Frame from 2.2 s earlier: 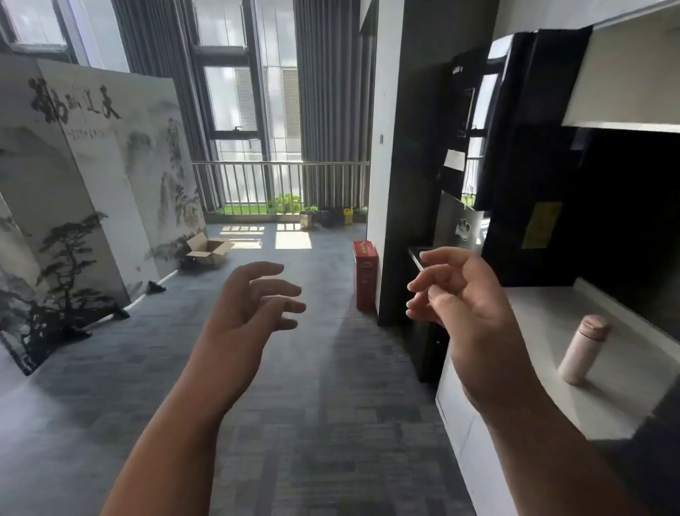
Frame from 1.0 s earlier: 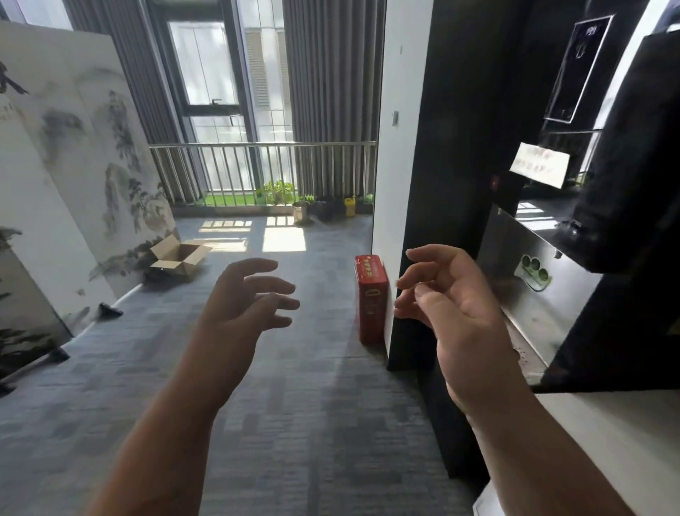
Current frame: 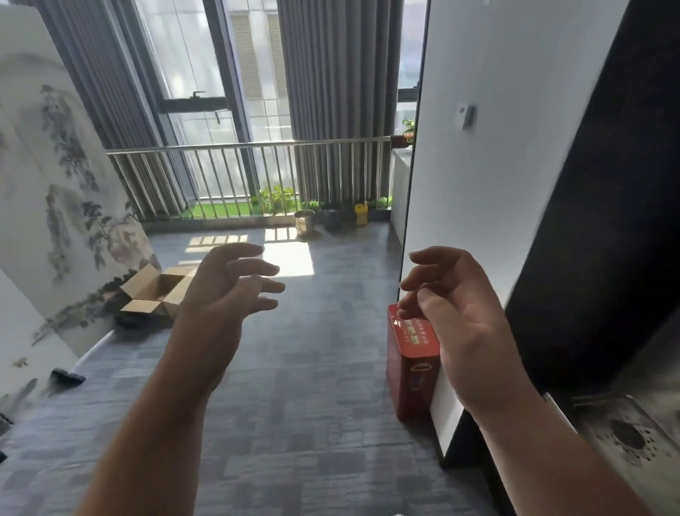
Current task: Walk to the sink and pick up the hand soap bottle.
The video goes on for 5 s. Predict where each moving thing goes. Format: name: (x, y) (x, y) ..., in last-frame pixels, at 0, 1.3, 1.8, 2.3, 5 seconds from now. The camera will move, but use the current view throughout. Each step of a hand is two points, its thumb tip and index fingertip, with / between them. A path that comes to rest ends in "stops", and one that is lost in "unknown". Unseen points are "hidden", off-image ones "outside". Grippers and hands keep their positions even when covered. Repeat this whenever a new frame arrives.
left hand: (254, 283)/(264, 252) (289, 133)/(292, 124) (326, 116)/(329, 110) (349, 109)/(352, 104) (446, 146)/(450, 145)
right hand: (423, 294)/(408, 265) (329, 129)/(326, 121) (358, 116)/(356, 110) (375, 109)/(375, 104) (447, 147)/(450, 147)

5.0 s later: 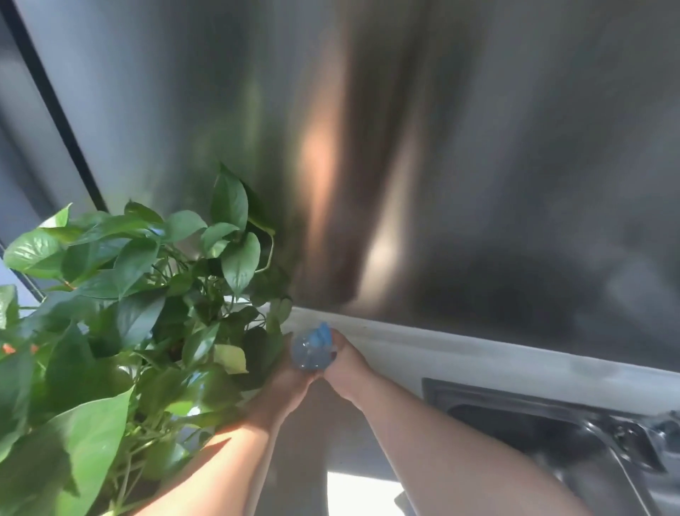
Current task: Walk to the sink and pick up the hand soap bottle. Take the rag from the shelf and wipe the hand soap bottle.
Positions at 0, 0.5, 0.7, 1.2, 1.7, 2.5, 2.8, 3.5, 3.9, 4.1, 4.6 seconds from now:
clear blue pump soap bottle: (312, 350) (388, 418) (416, 462) outside outside outside stops
left hand: (322, 371)/(314, 347) (400, 467)/(370, 390) outside/(401, 430) outside/(418, 505) outside/(409, 515) (550, 395)/(573, 367) unknown
right hand: (308, 362)/(305, 348) (395, 463)/(410, 403) outside/(440, 454) outside outside outside unknown

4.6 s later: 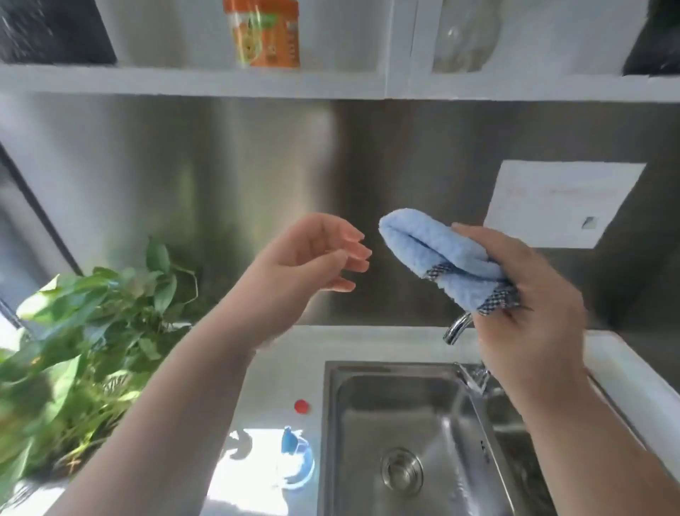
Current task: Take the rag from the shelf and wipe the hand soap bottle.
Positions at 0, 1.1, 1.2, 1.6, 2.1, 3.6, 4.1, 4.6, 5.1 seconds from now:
clear blue pump soap bottle: (294, 460) (284, 457) (276, 443) (226, 388) (201, 346) hidden (216, 339) (216, 328) (215, 315)
light blue rag with checkered trim: (448, 261) (304, 448) (301, 439) (223, 386) (214, 336) (143, 327) (132, 303) (117, 321) (161, 295)
left hand: (337, 259)/(356, 244) (266, 451)/(255, 440) (272, 459)/(267, 433) (211, 406)/(221, 378) (163, 370)/(196, 320) unknown
right hand: (466, 284)/(453, 237) (300, 446)/(301, 431) (298, 431)/(295, 419) (195, 408)/(234, 349) (198, 320)/(195, 287) (139, 356)/(98, 301) (127, 337)/(91, 274) (116, 349)/(67, 291) (151, 332)/(114, 274)

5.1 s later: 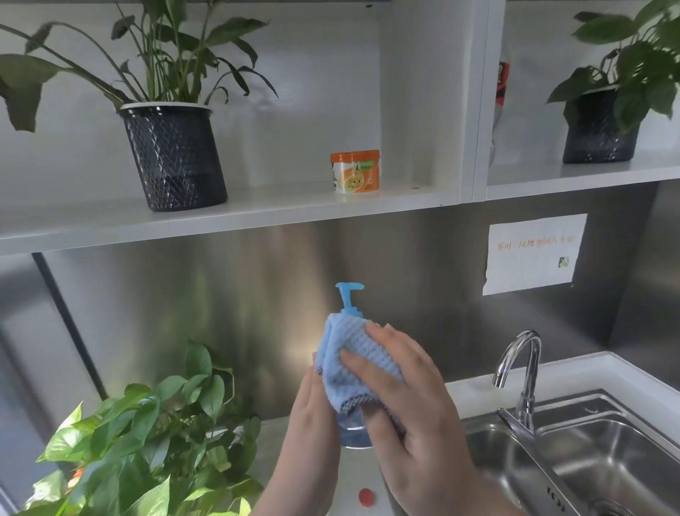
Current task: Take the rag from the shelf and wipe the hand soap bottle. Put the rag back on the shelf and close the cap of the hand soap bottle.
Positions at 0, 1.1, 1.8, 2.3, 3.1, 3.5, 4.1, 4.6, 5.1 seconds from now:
clear blue pump soap bottle: (355, 383) (364, 367) (367, 374) (323, 424) outside outside outside outside hidden
light blue rag with checkered trim: (354, 365) (387, 390) (393, 402) (377, 473) outside outside (403, 504) (446, 381) (670, 162)
left hand: (330, 360)/(353, 349) (386, 363)/(354, 320) (392, 380)/(353, 326) (349, 423)/(314, 389) outside outside (387, 455)/(381, 456) (423, 343)/(419, 333) (583, 165)/(623, 95)
right hand: (365, 394)/(339, 352) (380, 354)/(340, 362) (382, 373)/(347, 361) (391, 434)/(359, 433) outside outside (403, 488)/(390, 481) (463, 410)/(454, 360) outside

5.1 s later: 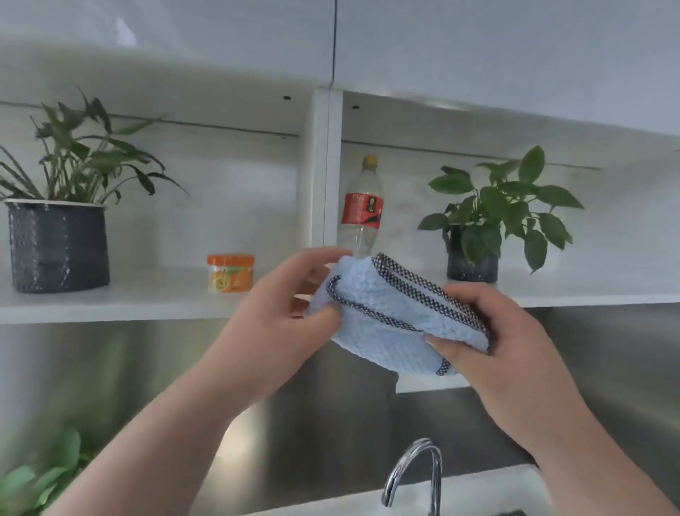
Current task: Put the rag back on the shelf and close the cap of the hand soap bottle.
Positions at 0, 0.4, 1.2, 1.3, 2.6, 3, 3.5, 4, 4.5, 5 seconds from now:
light blue rag with checkered trim: (395, 316) (433, 261) (434, 281) (434, 281) hidden hidden hidden hidden hidden hidden
left hand: (334, 310)/(358, 260) (385, 251)/(399, 233) (370, 290)/(389, 272) (351, 318)/(370, 298) outside outside outside outside outside outside
right hand: (427, 335)/(427, 301) (465, 278)/(445, 258) (460, 302)/(450, 281) (451, 332)/(435, 317) outside outside outside outside outside outside

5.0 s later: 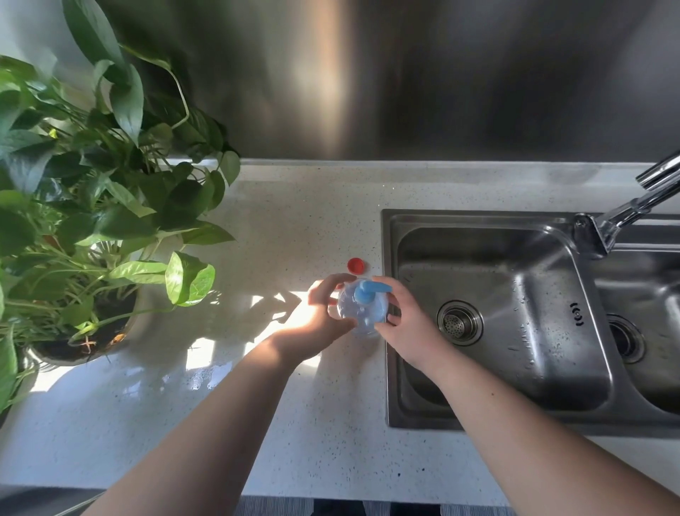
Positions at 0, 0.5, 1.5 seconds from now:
small red bottle cap: (357, 266) (357, 266) (285, 384)
left hand: (351, 319)/(353, 281) (333, 257)/(356, 245) (291, 396)/(285, 378)
right hand: (373, 321)/(365, 275) (406, 323)/(394, 294) (402, 431)/(389, 421)

